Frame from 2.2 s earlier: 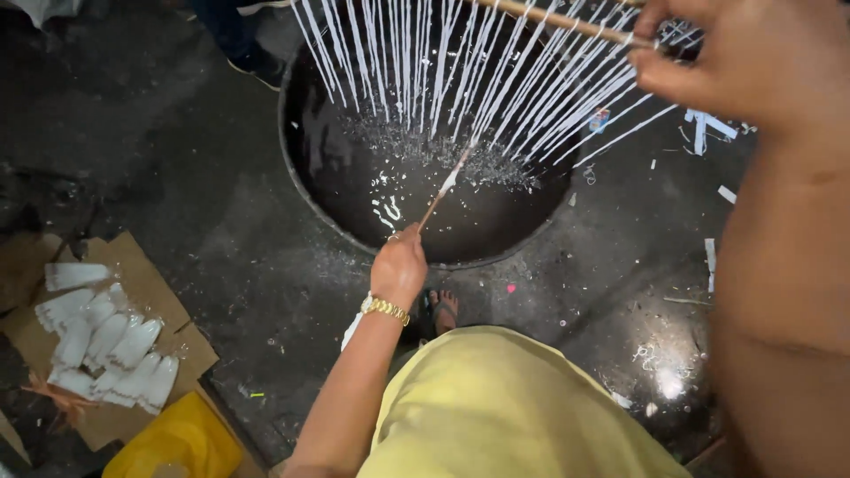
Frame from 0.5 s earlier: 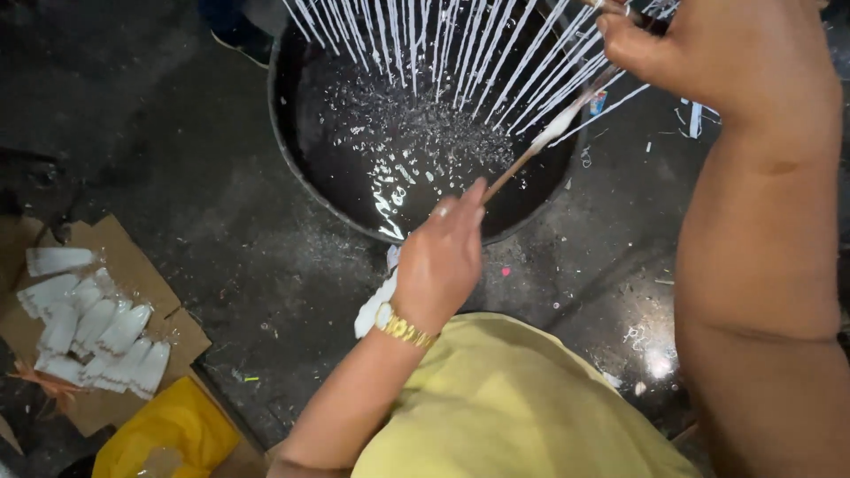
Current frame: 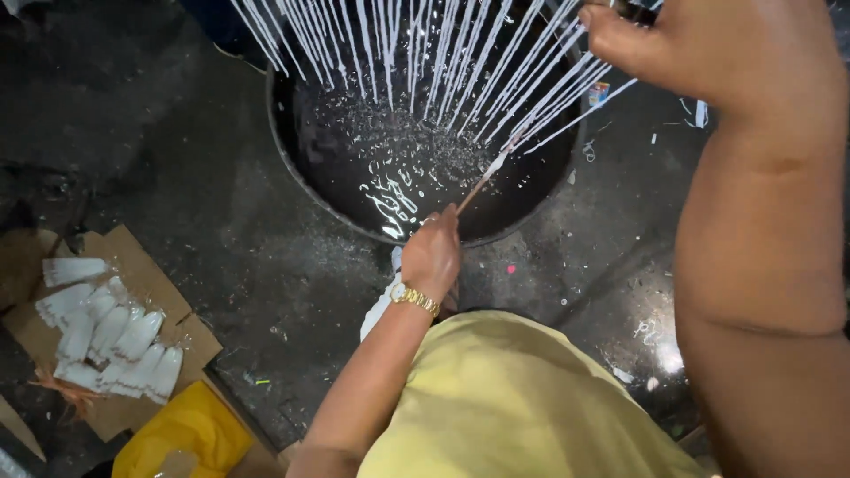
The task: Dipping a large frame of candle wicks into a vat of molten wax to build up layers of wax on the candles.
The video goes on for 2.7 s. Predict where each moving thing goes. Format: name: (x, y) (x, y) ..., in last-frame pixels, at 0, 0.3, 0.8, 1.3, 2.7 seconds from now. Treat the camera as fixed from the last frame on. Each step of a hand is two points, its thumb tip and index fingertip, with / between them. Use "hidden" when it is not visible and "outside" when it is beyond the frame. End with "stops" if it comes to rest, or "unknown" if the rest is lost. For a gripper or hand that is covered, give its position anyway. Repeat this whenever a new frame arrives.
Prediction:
wax-coated wooden stick: (475, 190) (443, 228) (387, 160) (394, 208) (386, 181)
bunch of wooden rods with hanging wicks: hidden hidden (487, 31) (483, 33) (505, 29)
left hand: (451, 226)/(452, 206) (416, 276)/(421, 264) (374, 217)/(368, 186) (375, 245)/(384, 241) (374, 222)/(379, 217)

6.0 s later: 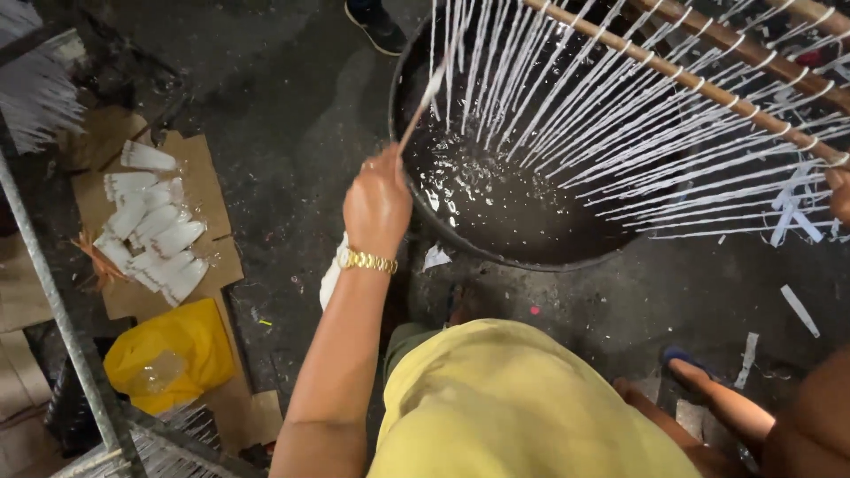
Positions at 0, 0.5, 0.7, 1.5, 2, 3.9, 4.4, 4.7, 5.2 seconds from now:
wax-coated wooden stick: (413, 123) (417, 194) (460, 228) (508, 194) (464, 239) (196, 274) (163, 342) (136, 418) outside
bunch of wooden rods with hanging wicks: hidden hidden hidden (686, 83) (667, 76) (265, 109) (105, 155) (33, 176) outside
left hand: (398, 161)/(395, 151) (403, 219)/(404, 224) (433, 263)/(434, 253) (478, 226)/(479, 208) (437, 269)/(440, 253) (193, 324)/(172, 298) (161, 381)/(172, 364) (144, 464)/(160, 458) outside

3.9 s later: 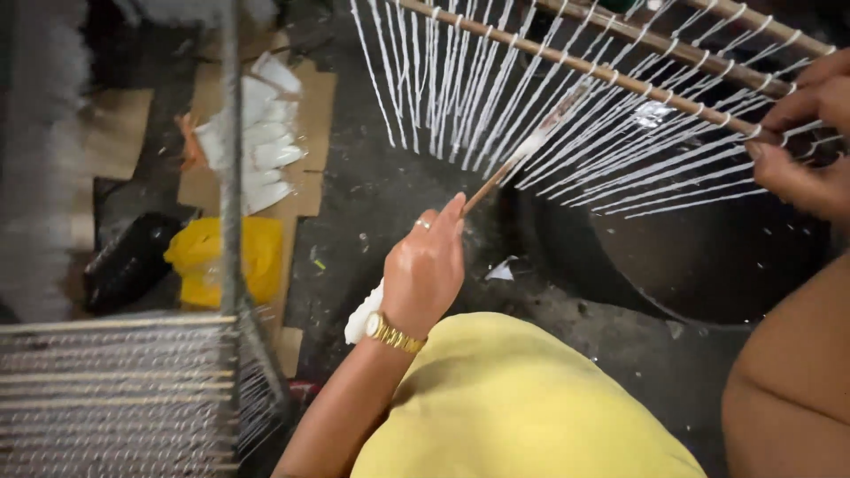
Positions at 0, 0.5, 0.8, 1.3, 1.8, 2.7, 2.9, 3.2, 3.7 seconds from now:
wax-coated wooden stick: (491, 183) (339, 236) (285, 293) (81, 445) outside outside outside outside (66, 464)
bunch of wooden rods with hanging wicks: (598, 73) (385, 56) (302, 49) (45, 98) (67, 231) (121, 293) stops
left hand: (457, 226)/(459, 196) (325, 269)/(330, 259) (277, 338)/(288, 339) (129, 462)/(114, 448) outside outside outside outside outside/(82, 472)

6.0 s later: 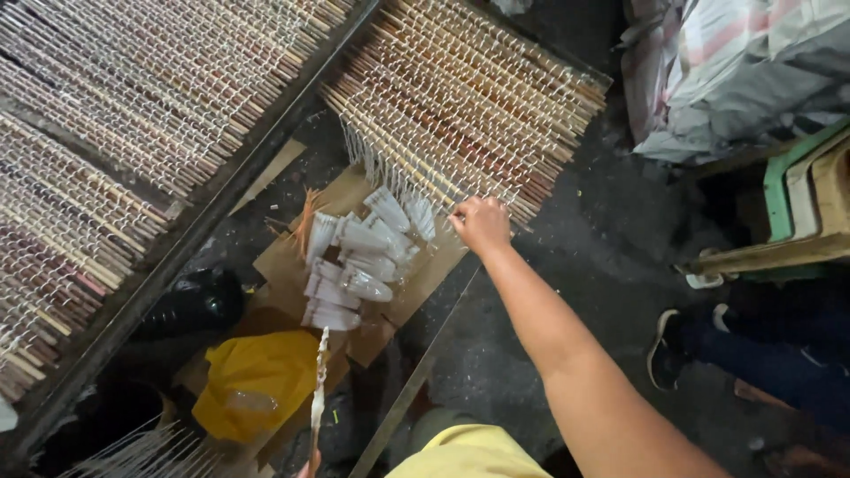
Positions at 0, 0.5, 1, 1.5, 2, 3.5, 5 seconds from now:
bunch of wooden rods with hanging wicks: (405, 157) (402, 155) (377, 202) (380, 477) outside outside outside
right hand: (451, 218)/(457, 218) (450, 220)/(456, 218) (460, 273)/(467, 266) outside outside outside outside

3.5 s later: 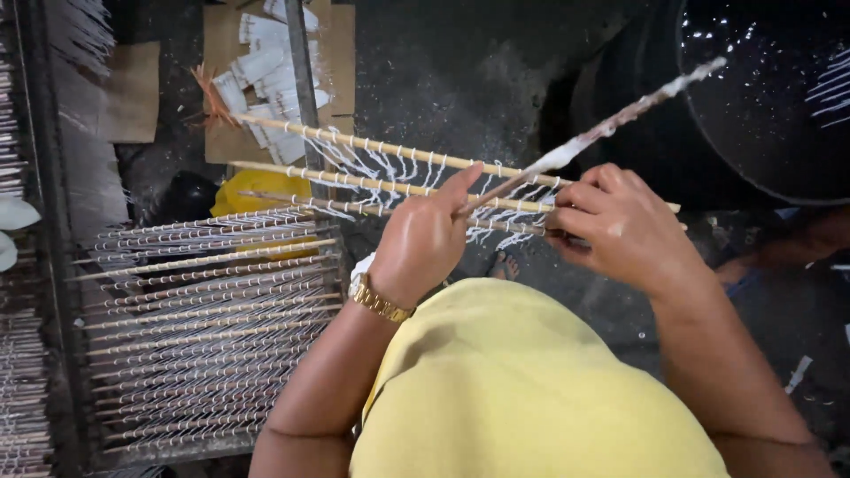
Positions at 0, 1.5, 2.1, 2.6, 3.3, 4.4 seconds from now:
wax-coated wooden stick: (511, 185) (505, 192) (532, 213) (490, 187) (385, 139) (369, 145)
bunch of wooden rods with hanging wicks: (405, 186) (414, 174) (414, 137) (402, 136) (452, 157) (466, 171)
left hand: (458, 207)/(471, 165) (467, 207)/(486, 174) (477, 225)/(495, 183) (450, 210)/(453, 169) (377, 186)/(377, 148) (350, 193)/(350, 154)
right hand: (551, 230)/(563, 224) (543, 229)/(560, 219) (546, 205)/(561, 191) (556, 198)/(557, 188) (595, 207)/(594, 196) (607, 218)/(602, 202)

